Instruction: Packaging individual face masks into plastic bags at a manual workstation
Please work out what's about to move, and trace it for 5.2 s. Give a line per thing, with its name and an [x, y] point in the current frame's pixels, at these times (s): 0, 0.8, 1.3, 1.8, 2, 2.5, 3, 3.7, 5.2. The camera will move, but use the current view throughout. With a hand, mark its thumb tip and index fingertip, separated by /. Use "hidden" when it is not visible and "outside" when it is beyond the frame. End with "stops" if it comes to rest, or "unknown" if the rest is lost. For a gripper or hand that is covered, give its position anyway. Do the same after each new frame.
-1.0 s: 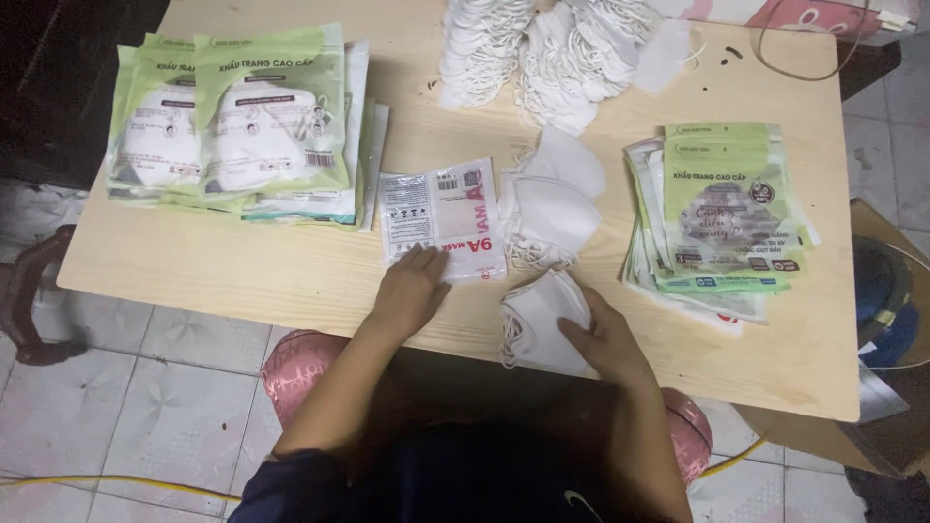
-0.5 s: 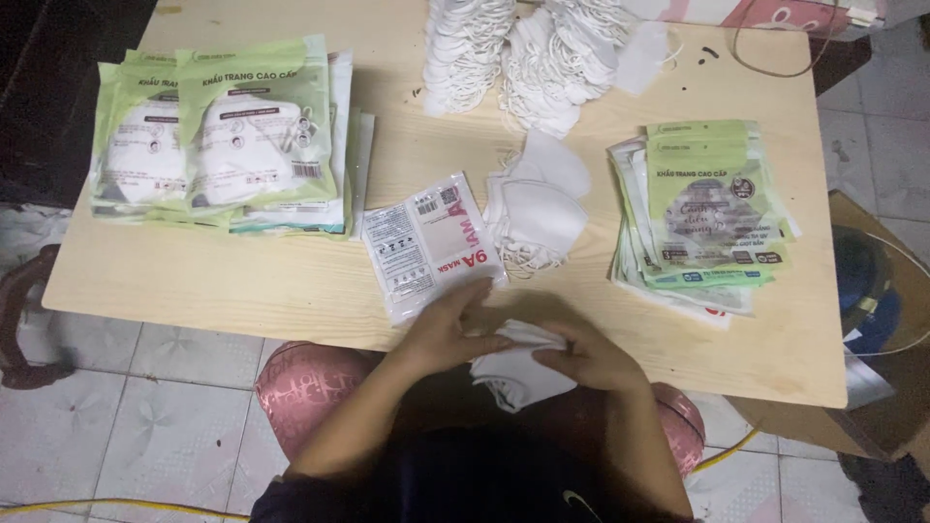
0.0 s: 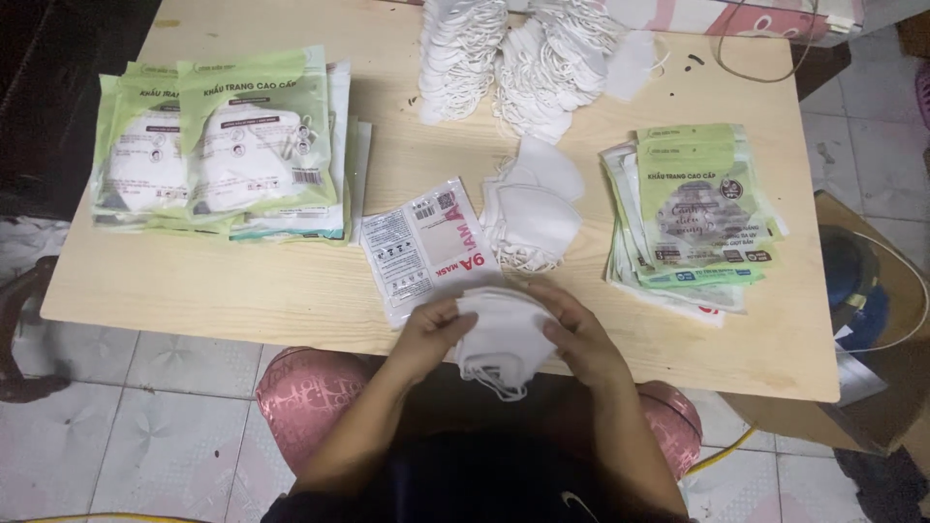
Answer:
clear plastic bag with red 9A print: [432, 250] [428, 252] [431, 253] [429, 284] [421, 291] [427, 289] [437, 300] [451, 300] [460, 285]
stack of white folded face masks: [503, 336] [560, 314] [553, 319] [490, 335] [498, 327] [494, 327] [481, 315] [459, 299] [460, 284]
left hand: [475, 318]/[482, 302] [436, 306]/[432, 272] [442, 303]/[442, 288] [456, 313]/[458, 298] [452, 314]/[455, 292] [460, 328]/[461, 296] [471, 329]/[476, 301] [490, 338]/[494, 319] [416, 335]/[442, 313]
right hand: [539, 323]/[532, 283] [583, 321]/[591, 293] [578, 322]/[582, 294] [511, 325]/[510, 292] [518, 319]/[518, 290] [507, 315]/[507, 290] [502, 307]/[510, 292] [492, 309]/[491, 304] [535, 306]/[559, 253]

